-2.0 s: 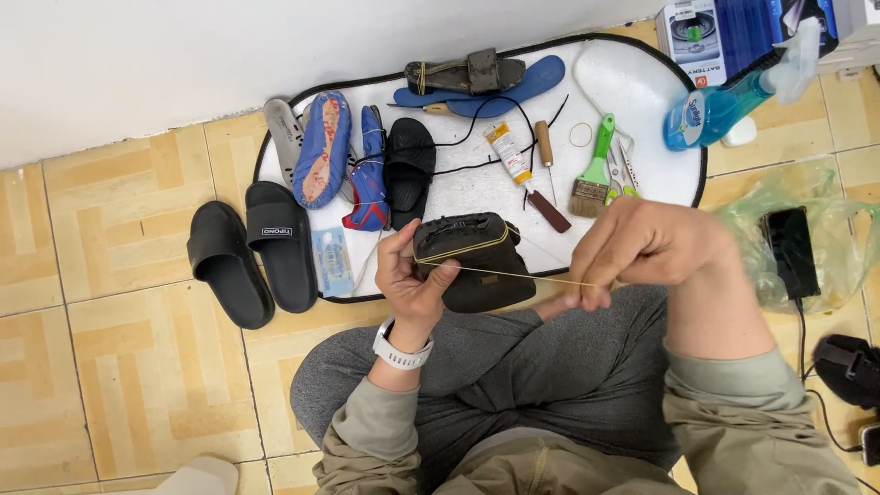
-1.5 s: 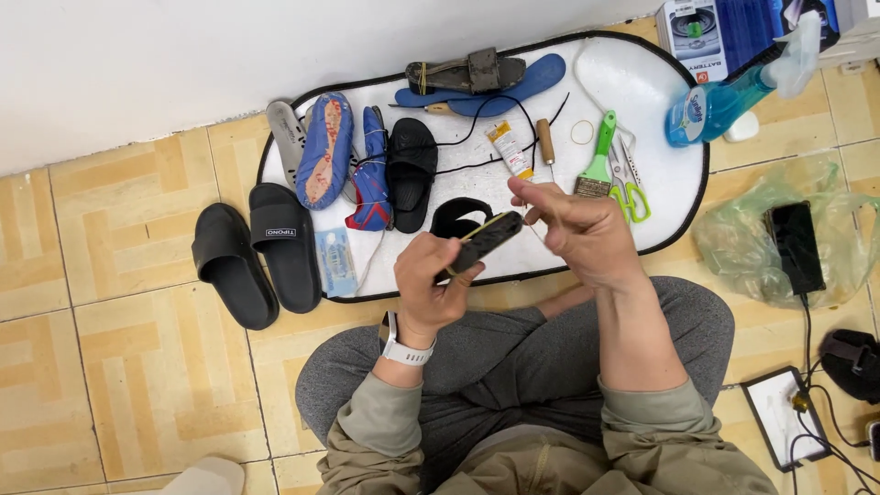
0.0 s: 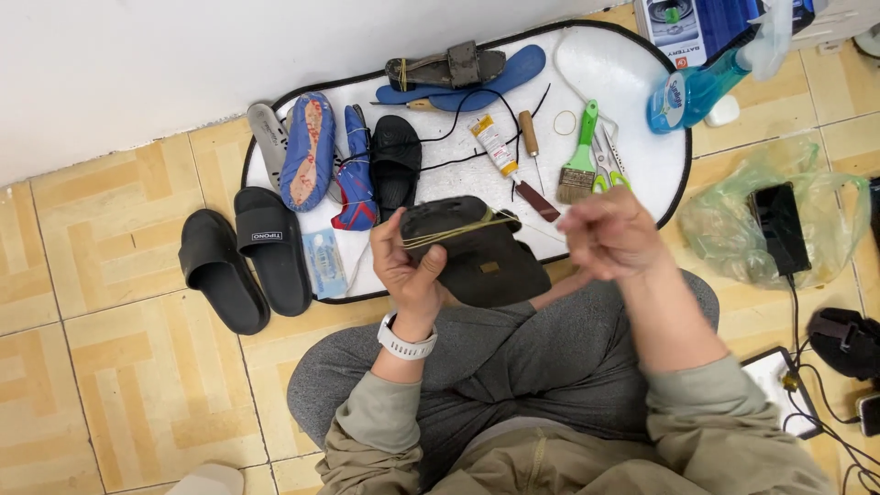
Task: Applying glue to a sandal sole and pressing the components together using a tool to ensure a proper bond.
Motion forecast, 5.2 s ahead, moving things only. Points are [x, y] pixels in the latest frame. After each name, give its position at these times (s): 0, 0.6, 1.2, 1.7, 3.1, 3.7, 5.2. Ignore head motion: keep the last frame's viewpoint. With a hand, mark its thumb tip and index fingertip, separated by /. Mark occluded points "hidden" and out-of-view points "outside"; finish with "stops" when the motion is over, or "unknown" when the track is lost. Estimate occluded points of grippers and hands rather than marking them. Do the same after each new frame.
black strap sandal: [474, 252] [462, 243] [446, 244] [480, 248] [487, 242] [482, 243] [467, 227]
yellow rubber band: [461, 230] [505, 261] [505, 266] [497, 260] [481, 262] [488, 253] [464, 231]
left hand: [435, 247]/[397, 214] [486, 247]/[509, 246] [486, 253]/[523, 240] [477, 259]/[511, 228] [496, 253]/[475, 245] [489, 259]/[463, 246] [455, 248]/[450, 219]
right hand: [616, 227]/[582, 216] [512, 291]/[498, 233] [492, 277]/[504, 250] [499, 264]/[509, 230] [535, 242]/[514, 210] [525, 241]/[512, 213] [486, 226]/[465, 210]

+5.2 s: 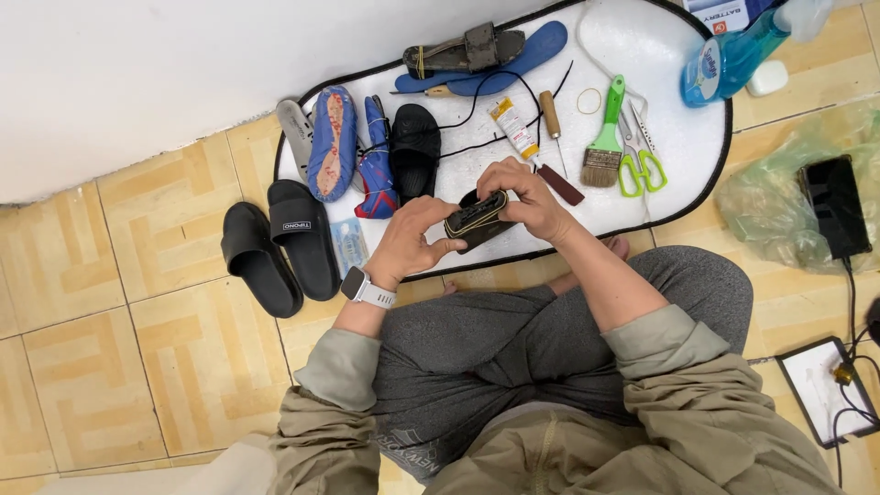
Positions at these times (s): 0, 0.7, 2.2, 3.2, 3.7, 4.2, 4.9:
black strap sandal: [478, 220] [487, 220] [466, 213] [462, 228] [450, 229] [463, 222] [469, 218]
yellow rubber band: [476, 224] [492, 225] [469, 219] [463, 230] [453, 229] [461, 224] [469, 223]
left hand: [466, 242]/[460, 213] [480, 247]/[469, 222] [466, 214]/[462, 201] [466, 242]/[461, 229] [443, 237]/[439, 227] [466, 219]/[453, 206] [452, 217]/[460, 207]
right hand: [498, 219]/[477, 202] [519, 219]/[503, 200] [483, 220]/[478, 196] [487, 240]/[489, 229] [471, 248]/[477, 220] [482, 226]/[494, 216] [496, 220]/[489, 210]

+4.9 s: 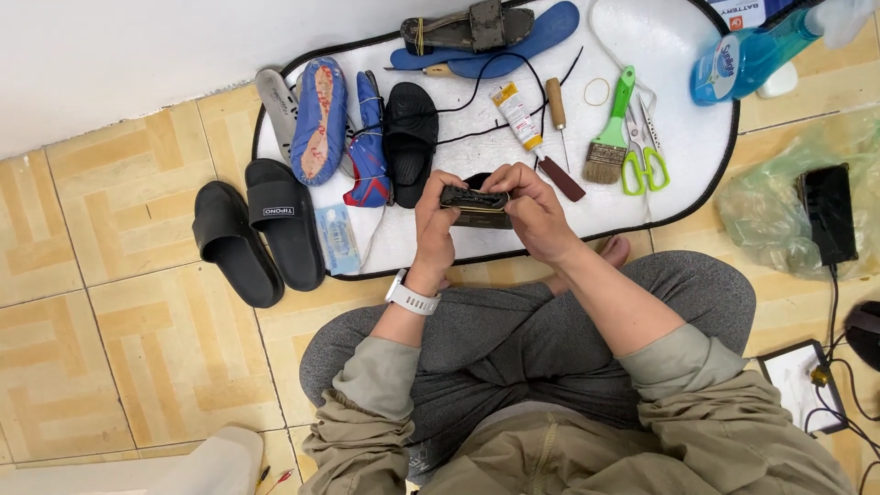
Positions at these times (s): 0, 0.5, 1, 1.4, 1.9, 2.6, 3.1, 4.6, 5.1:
yellow rubber band: [476, 210] [479, 207] [478, 195] [483, 212] [463, 201] [449, 232] [478, 223] [481, 238] [483, 236]
left hand: [458, 203]/[466, 192] [450, 196]/[472, 181] [467, 199]/[463, 166] [491, 220]/[458, 171] [472, 215]/[442, 172] [477, 216]/[467, 211] [485, 231]/[471, 212] [468, 224]/[469, 215] [471, 225]/[474, 212]
right hand: [504, 208]/[497, 197] [502, 197]/[488, 187] [496, 197]/[488, 171] [513, 212]/[493, 174] [558, 147]/[581, 135] [489, 229]/[486, 209] [485, 229]/[484, 211] [490, 226]/[488, 219] [491, 229]/[491, 218]

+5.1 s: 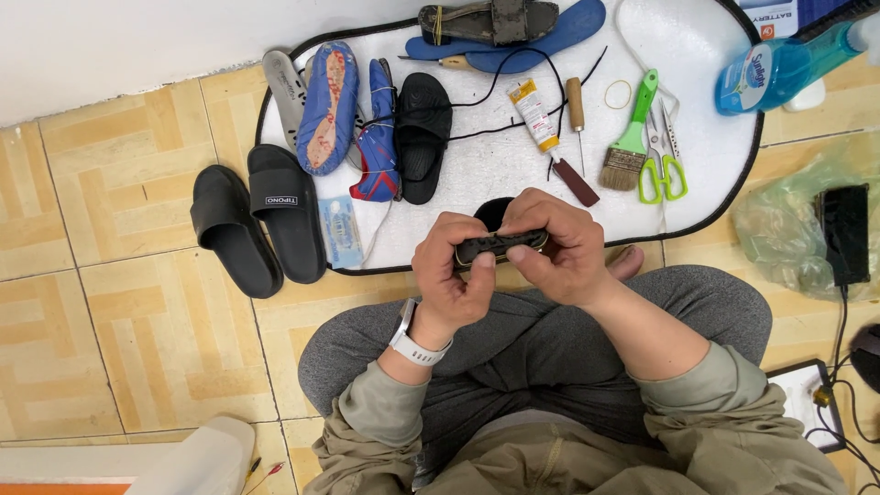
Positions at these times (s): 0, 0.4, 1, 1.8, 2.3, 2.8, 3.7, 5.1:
black strap sandal: [499, 238] [503, 236] [499, 243] [494, 249] [493, 247] [501, 247] [493, 244] [490, 211]
yellow rubber band: [499, 257] [504, 253] [500, 258] [495, 259] [498, 254] [502, 251] [495, 246] [491, 227]
left hand: [487, 246]/[491, 232] [492, 243]/[491, 224] [497, 241]/[492, 231] [487, 242]/[483, 236] [489, 245]/[484, 236] [494, 243]/[490, 222] [478, 243]/[482, 232] [492, 227]/[485, 221]
right hand: [508, 249]/[507, 235] [518, 243]/[507, 229] [512, 242]/[503, 233] [504, 250]/[495, 238] [516, 241]/[495, 234] [515, 236]/[506, 228] [502, 250]/[495, 233] [583, 121]/[576, 117]

